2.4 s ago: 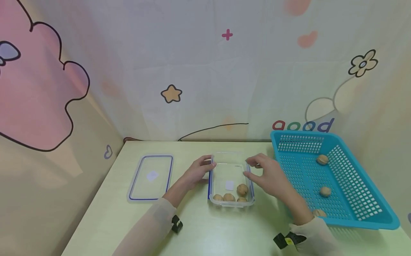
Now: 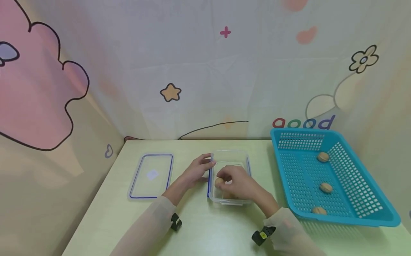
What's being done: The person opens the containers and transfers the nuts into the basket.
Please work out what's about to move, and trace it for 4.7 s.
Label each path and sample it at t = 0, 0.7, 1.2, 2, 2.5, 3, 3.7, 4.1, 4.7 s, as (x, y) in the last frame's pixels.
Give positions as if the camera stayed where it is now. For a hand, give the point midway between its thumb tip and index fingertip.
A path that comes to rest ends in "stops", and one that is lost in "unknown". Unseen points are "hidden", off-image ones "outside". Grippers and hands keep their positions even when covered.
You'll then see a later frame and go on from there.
walnut: (220, 183) (238, 166) (269, 158) (288, 158) (289, 159) (304, 166) (332, 179) stops
right hand: (218, 178) (236, 162) (266, 153) (285, 154) (285, 154) (280, 154) (232, 175) (226, 186) (226, 189)

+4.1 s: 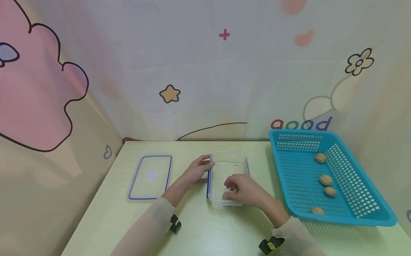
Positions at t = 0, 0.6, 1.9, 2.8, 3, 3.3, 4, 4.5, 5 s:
walnut: (227, 196) (227, 196) (228, 196) (225, 189) (226, 186) (235, 180) (276, 163) (291, 168) (290, 171)
right hand: (225, 187) (226, 189) (226, 191) (224, 184) (225, 181) (234, 175) (274, 159) (289, 163) (288, 166)

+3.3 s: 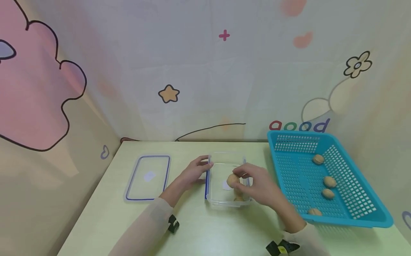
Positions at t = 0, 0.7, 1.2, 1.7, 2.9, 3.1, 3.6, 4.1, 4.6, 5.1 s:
walnut: (233, 181) (274, 165) (289, 169) (288, 173) (315, 180) stops
right hand: (233, 176) (273, 160) (287, 164) (286, 167) (255, 168) (244, 174) (233, 176) (235, 180) stops

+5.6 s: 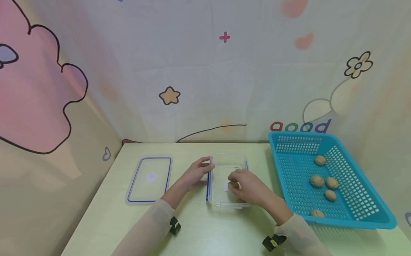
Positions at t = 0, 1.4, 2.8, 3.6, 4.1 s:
walnut: (234, 186) (241, 175) (300, 173) (289, 185) (289, 185)
right hand: (230, 181) (239, 170) (293, 167) (283, 162) (254, 169)

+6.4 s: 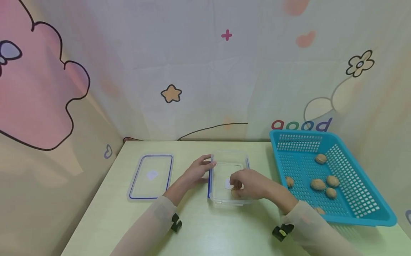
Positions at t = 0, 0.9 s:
walnut: (237, 188) (279, 164)
right hand: (233, 186) (275, 161)

